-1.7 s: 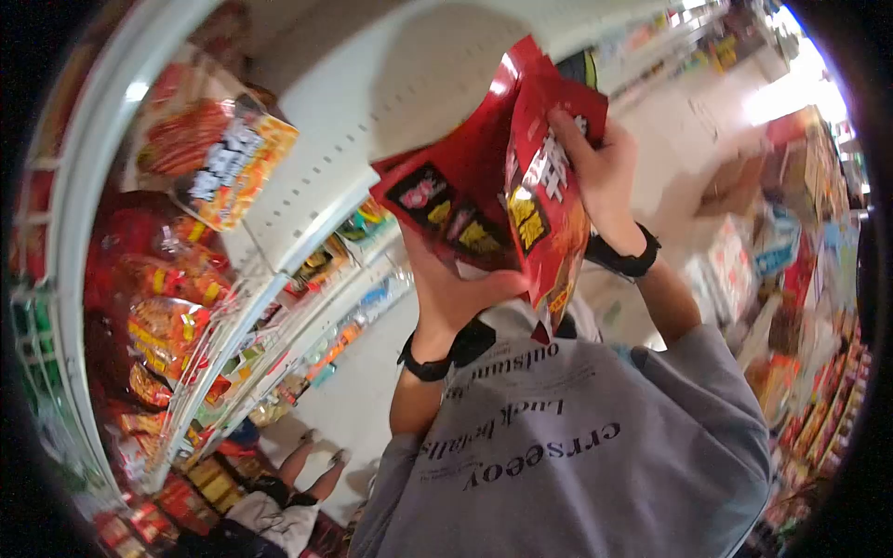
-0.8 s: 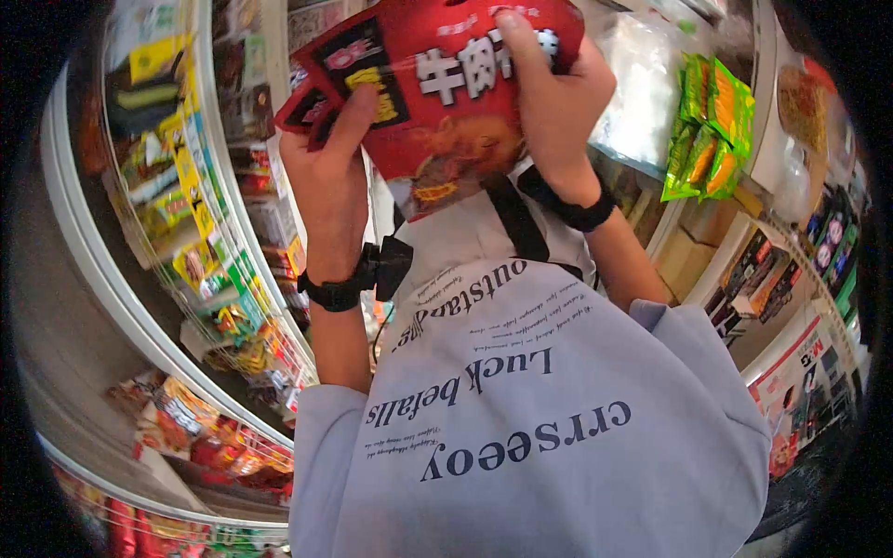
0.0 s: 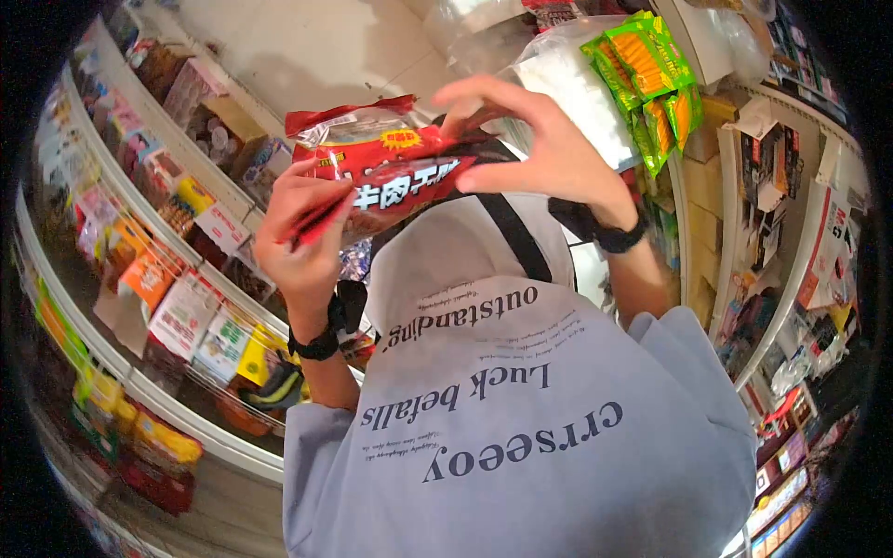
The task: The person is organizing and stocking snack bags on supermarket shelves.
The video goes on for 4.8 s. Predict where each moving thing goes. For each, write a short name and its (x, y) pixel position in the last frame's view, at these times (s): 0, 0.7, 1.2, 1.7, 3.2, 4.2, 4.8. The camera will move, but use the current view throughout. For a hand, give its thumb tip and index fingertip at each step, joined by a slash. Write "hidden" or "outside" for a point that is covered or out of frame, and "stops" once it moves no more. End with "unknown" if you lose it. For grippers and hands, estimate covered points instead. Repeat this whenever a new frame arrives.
bunch of red beef snack bags: (377, 172) outside outside outside hidden hidden hidden
bunch of red and yellow rice cracker bags: hidden hidden hidden hidden (180, 477) (167, 468) (166, 456)
left hand: (353, 196)/(342, 183) outside (436, 3)/outside (391, 43)/(394, 45) (370, 452)/(358, 454) (193, 485)/(184, 488) (172, 485)/(173, 487)
right hand: (461, 181)/(446, 121) outside/(576, 6) outside outside (270, 308)/(265, 310) (178, 453)/(170, 452) (154, 440)/(153, 437)

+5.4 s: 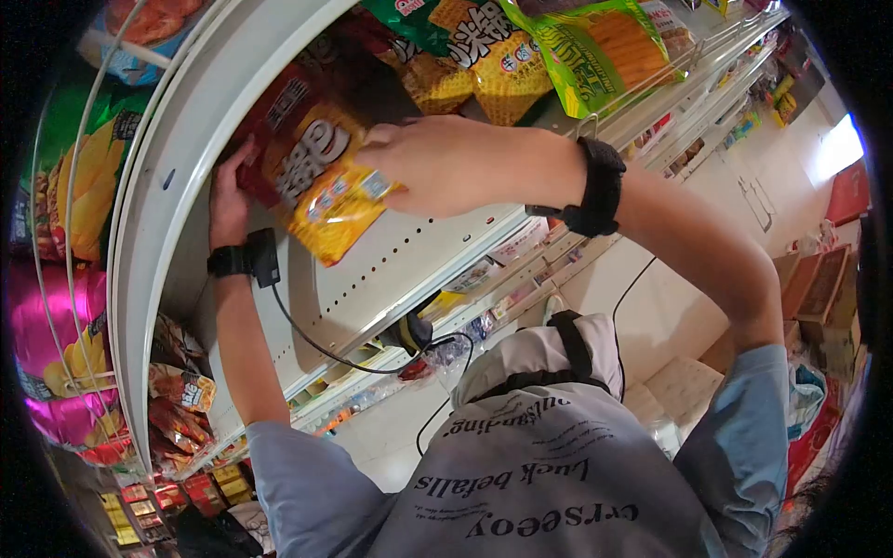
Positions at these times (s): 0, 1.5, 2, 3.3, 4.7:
bunch of red and yellow rice cracker bags: (314, 165) (322, 126) (312, 125) (270, 401) (669, 475)
left hand: (258, 155)/(257, 132) (265, 88)/(257, 80) (249, 97)/(257, 87) (211, 398)/(193, 369) (680, 481)/(682, 486)
right hand: (399, 194)/(373, 160) (377, 159)/(345, 122) (377, 157)/(341, 118) (296, 431)/(297, 357) (655, 506)/(657, 505)

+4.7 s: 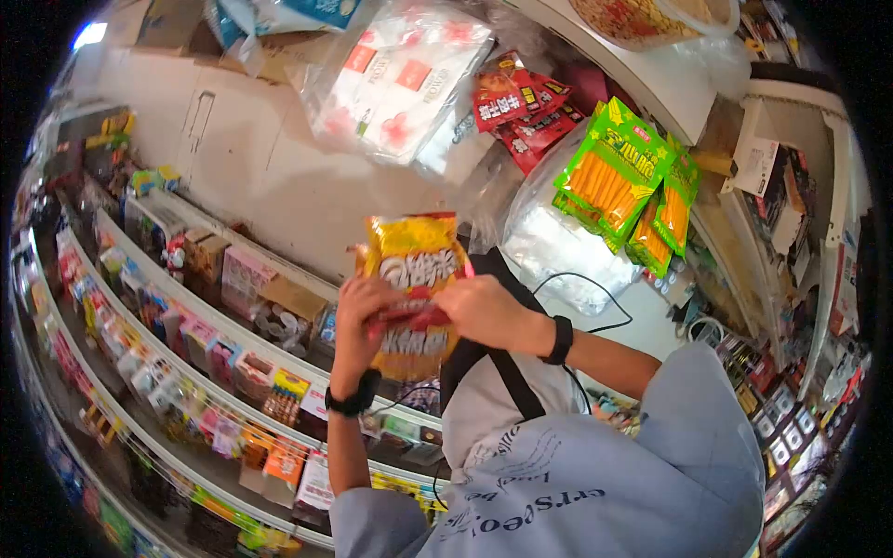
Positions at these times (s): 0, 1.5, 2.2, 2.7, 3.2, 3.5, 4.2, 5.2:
bunch of red and yellow rice cracker bags: (412, 290) (474, 158) (474, 158) (474, 158) hidden hidden hidden hidden
left hand: (394, 316)/(400, 299) (443, 228)/(445, 228) (436, 365)/(443, 358) (485, 451)/(489, 448) (511, 516)/(511, 515) (525, 538)/(524, 539) outside outside
right hand: (452, 319)/(452, 311) (496, 190)/(523, 188) (453, 279)/(457, 281) (473, 314)/(482, 318) (454, 388)/(457, 396) (453, 463)/(460, 469) outside outside

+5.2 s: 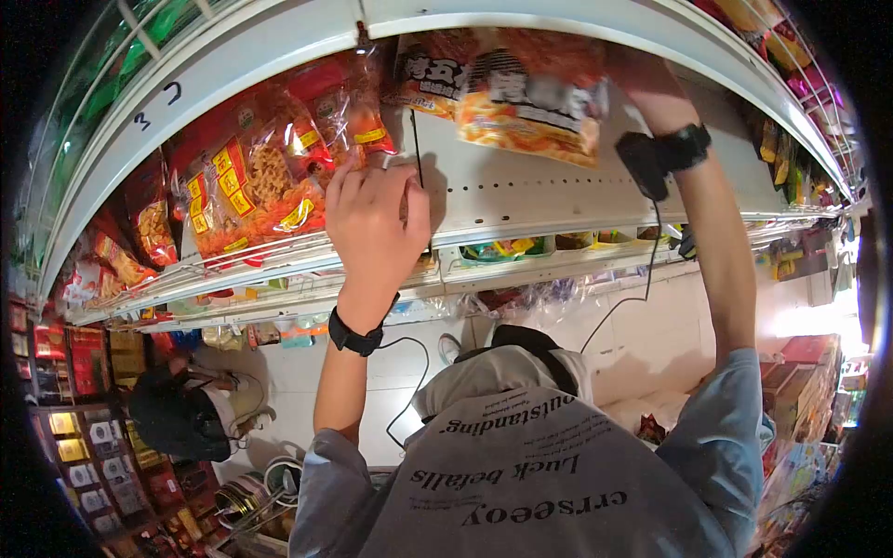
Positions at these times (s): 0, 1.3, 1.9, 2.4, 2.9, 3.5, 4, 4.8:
bunch of cream and orange pork snack bags: (527, 95) (508, 135) (457, 85) (454, 87) (466, 85) (472, 95) (698, 304) (729, 462)
left hand: (407, 185)/(410, 175) (448, 142)/(405, 98) (509, 150)/(498, 99) (511, 150)/(494, 93) (507, 157)/(480, 106) (502, 167)/(473, 117) (602, 309)/(595, 230) (711, 433)/(718, 431)
right hand: (547, 32)/(539, 6) (580, 60)/(567, 46) (547, 24)/(538, 8) (531, 9)/outside (572, 25)/(566, 9) (525, 36)/(516, 18) (752, 297)/(748, 286) (707, 462)/(720, 452)

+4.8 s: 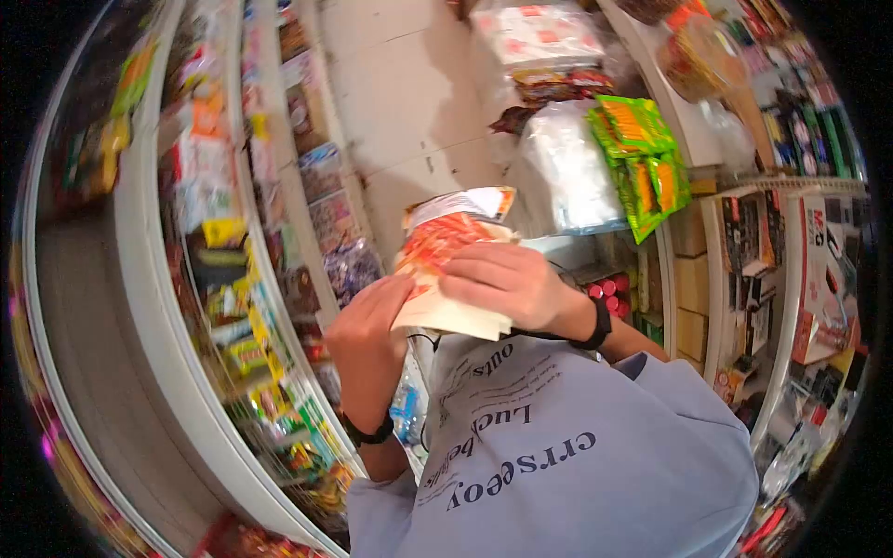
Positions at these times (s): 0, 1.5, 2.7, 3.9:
bunch of cream and orange pork snack bags: (453, 262) (594, 46) (553, 33) hidden
left hand: (398, 318)/(397, 288) (450, 16)/(459, 15) (387, 50)/(386, 45) (236, 427)/(213, 449)
right hand: (455, 310)/(433, 285) (571, 68)/(569, 67) (473, 57)/(484, 62) (155, 280)/(130, 276)

